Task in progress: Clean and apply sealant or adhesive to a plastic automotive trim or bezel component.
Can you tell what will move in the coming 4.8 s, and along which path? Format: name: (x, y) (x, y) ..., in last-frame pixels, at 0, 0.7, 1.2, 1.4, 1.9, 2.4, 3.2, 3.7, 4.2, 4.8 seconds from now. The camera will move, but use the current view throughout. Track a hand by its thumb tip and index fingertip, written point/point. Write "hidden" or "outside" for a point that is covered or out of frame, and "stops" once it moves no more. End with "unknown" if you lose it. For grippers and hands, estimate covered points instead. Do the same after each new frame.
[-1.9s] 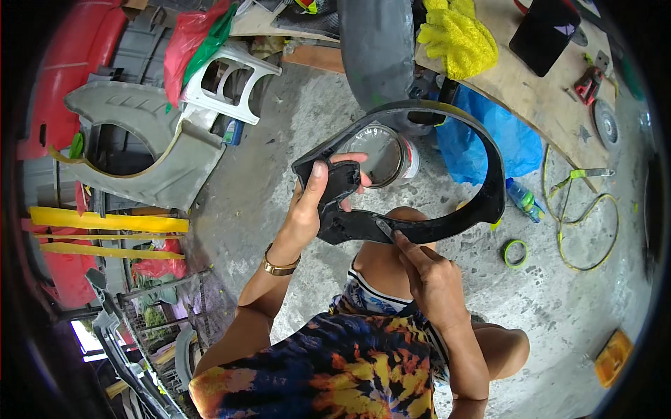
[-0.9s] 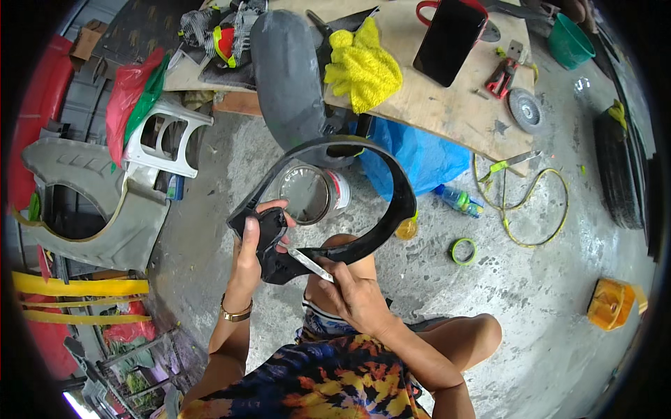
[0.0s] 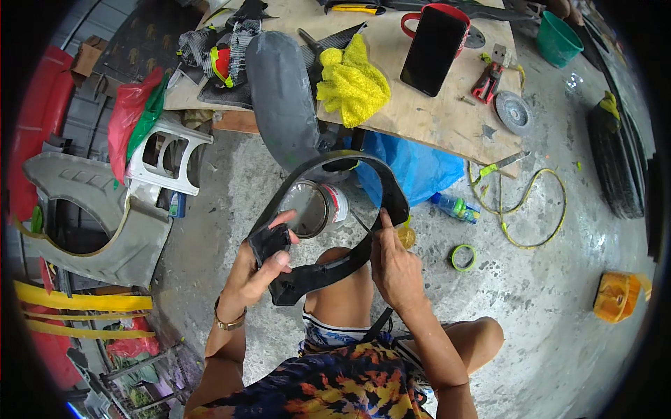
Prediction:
black plastic ring-shaped trim bezel: (272, 241) (346, 156) (405, 216) (406, 213) (365, 167) (361, 166) (350, 171) (367, 170) (356, 164) (366, 163)
slim metal scraper blade: (364, 225) (378, 265) (360, 262) (359, 263) (361, 257) (352, 262) (359, 253) (365, 230) (478, 259) (446, 239)
left hand: (286, 253)/(293, 230) (341, 187)/(314, 189) (423, 208)/(365, 197) (426, 209)/(378, 190) (413, 193)/(380, 186) (406, 186)/(378, 183) (392, 184)/(366, 183) (411, 189)/(379, 184) (405, 188)/(367, 179) (231, 175)/(321, 144)
right hand: (377, 245)/(384, 233) (397, 283)/(387, 263) (381, 278)/(372, 263) (379, 278)/(369, 262) (380, 273)/(369, 256) (375, 273)/(360, 260) (367, 268)/(368, 256) (372, 240)/(376, 235) (451, 262)/(454, 262) (422, 235)/(431, 238)

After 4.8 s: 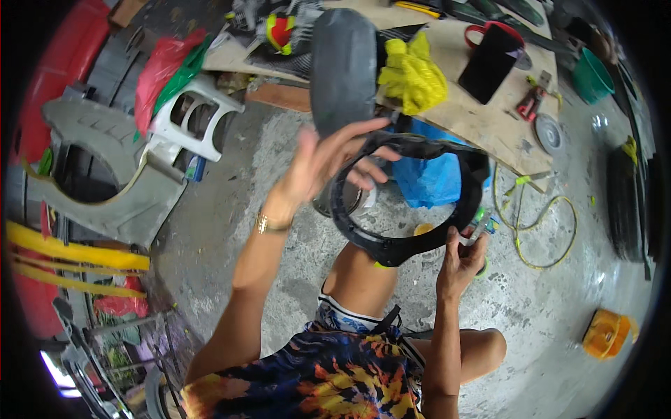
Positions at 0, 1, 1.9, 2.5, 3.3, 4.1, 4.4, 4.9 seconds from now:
black plastic ring-shaped trim bezel: (421, 148) (435, 186) (436, 181) (431, 174) (430, 177) (410, 164) stops
slim metal scraper blade: (474, 235) (380, 248) (378, 246) (374, 239) (380, 242) (382, 238) (372, 239) (406, 223)
left hand: (303, 126)/(385, 120) (446, 159)/(423, 154) (453, 155)/(424, 156) (443, 142)/(415, 147) (444, 143)/(411, 147) (401, 143)/(400, 133) (402, 140)/(398, 133) (396, 133)/(397, 129)
right hand: (452, 227)/(461, 232) (397, 268)/(394, 256) (398, 263)/(395, 252) (393, 255)/(389, 244) (400, 253)/(394, 242) (401, 266)/(393, 240) (392, 261)/(382, 241) (409, 245)/(408, 223)

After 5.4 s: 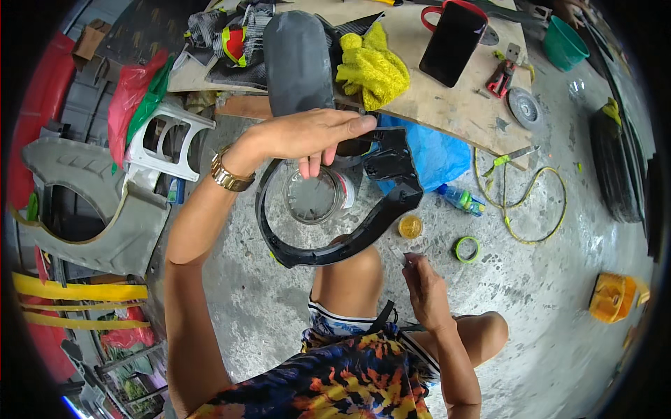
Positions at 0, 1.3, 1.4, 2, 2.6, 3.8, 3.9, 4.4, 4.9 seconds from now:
black plastic ring-shaped trim bezel: (387, 164) (390, 173) (390, 174) (398, 177) (408, 179) (393, 205) (389, 216) (394, 218) (364, 248)
slim metal scraper blade: (407, 262) (362, 256) (361, 257) (364, 248) (410, 206) (413, 233) (401, 246) (402, 257) (384, 274)
left hand: (375, 124)/(362, 123) (377, 131)/(366, 134) (379, 129)/(367, 133) (399, 152)/(387, 150) (408, 155)/(384, 156) (410, 164)/(383, 171) (413, 180)/(387, 182) (279, 154)/(330, 134) (283, 204)/(276, 172)
right hand: (406, 273)/(409, 255) (354, 260)/(382, 214) (353, 263)/(379, 218) (357, 254)/(373, 216) (423, 222)/(421, 205) (418, 249)/(421, 233) (400, 256)/(404, 242) (393, 260)/(398, 244) (381, 282)/(388, 253)

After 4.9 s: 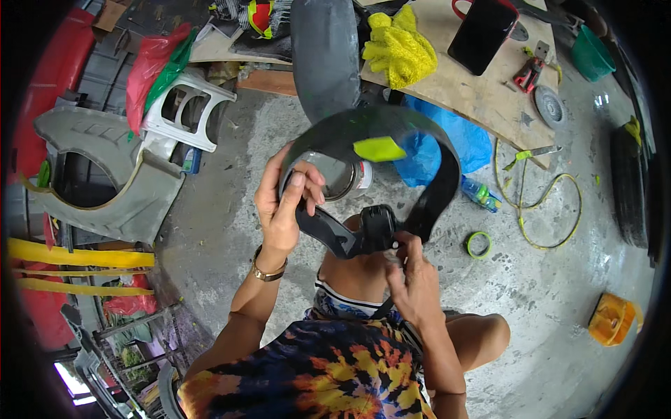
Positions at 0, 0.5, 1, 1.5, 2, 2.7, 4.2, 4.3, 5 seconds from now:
slim metal scraper blade: (394, 257) (393, 254) (393, 251) (372, 239) (371, 232) (400, 234) (381, 256) (381, 267) (458, 232)
left hand: (298, 171)/(294, 139) (318, 163)/(307, 133) (333, 170)/(318, 133) (301, 169)/(291, 144) (309, 170)/(298, 149) (328, 160)/(314, 131) (325, 157)/(316, 125) (323, 153)/(315, 127) (320, 151)/(312, 128)
right hand: (390, 265)/(400, 236) (409, 289)/(397, 285) (402, 284)/(398, 255) (384, 276)/(381, 242) (379, 264)/(376, 238) (406, 272)/(404, 245) (376, 259)/(403, 218) (378, 270)/(398, 235) (446, 242)/(458, 225)

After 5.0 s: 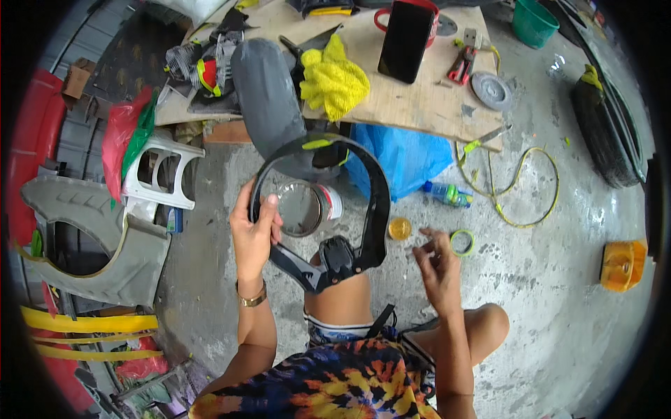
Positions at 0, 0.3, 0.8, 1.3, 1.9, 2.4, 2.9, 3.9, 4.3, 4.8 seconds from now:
black plastic ring-shaped trim bezel: (337, 257) (337, 255) (333, 257) (328, 259) (330, 260) (329, 262) (331, 248) (340, 238) stops
slim metal scraper blade: (425, 238) (443, 197) (448, 111) (426, 93) (427, 100) stops
left hand: (274, 195)/(265, 175) (270, 194)/(261, 174) (260, 204)/(252, 184) (256, 204)/(251, 185) (254, 202)/(251, 186) (260, 221)/(253, 196) (266, 231)/(256, 196) (271, 213)/(266, 187) (273, 216)/(266, 187) (244, 191)/(265, 191)
right hand: (416, 250)/(424, 231) (442, 229)/(452, 202) (450, 136)/(449, 106) (432, 125)/(431, 107) (373, 233)/(394, 248) (364, 274)/(368, 249) (368, 262)/(367, 243) (378, 251)/(377, 231) (376, 248)/(375, 233) (401, 244)/(401, 222)

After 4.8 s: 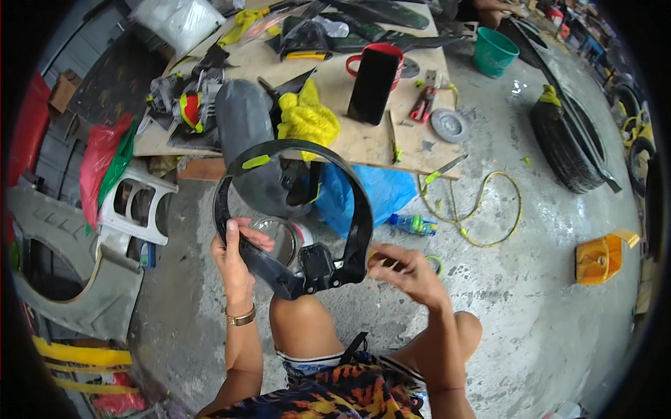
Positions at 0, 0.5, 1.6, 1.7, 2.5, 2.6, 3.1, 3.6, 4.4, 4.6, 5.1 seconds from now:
black plastic ring-shaped trim bezel: (317, 264) (325, 217) (333, 221) (331, 220) (329, 213) (329, 214) (336, 216) (351, 234) stops
knife with lime-green taped handle: (443, 170) hidden (466, 226) (464, 227) (390, 266) (392, 264) (399, 257) (454, 241) (419, 232) stops
left hand: (229, 220)/(247, 222) (258, 162)/(272, 174) (257, 165)/(272, 172) (256, 165)/(271, 172) (251, 161)/(269, 168) (251, 161)/(269, 168) (260, 167)/(275, 174) (294, 172)/(305, 185) (301, 175)/(311, 187) stops
right hand: (374, 267)/(372, 248) (435, 140)/(434, 130) (486, 227)/(480, 225) (483, 227)/(476, 224) (387, 266)/(385, 262) (387, 262)/(385, 259) (402, 252)/(397, 257) (474, 225)/(464, 234) (442, 220)/(431, 225) (439, 222)/(429, 226) (432, 229)/(424, 230)

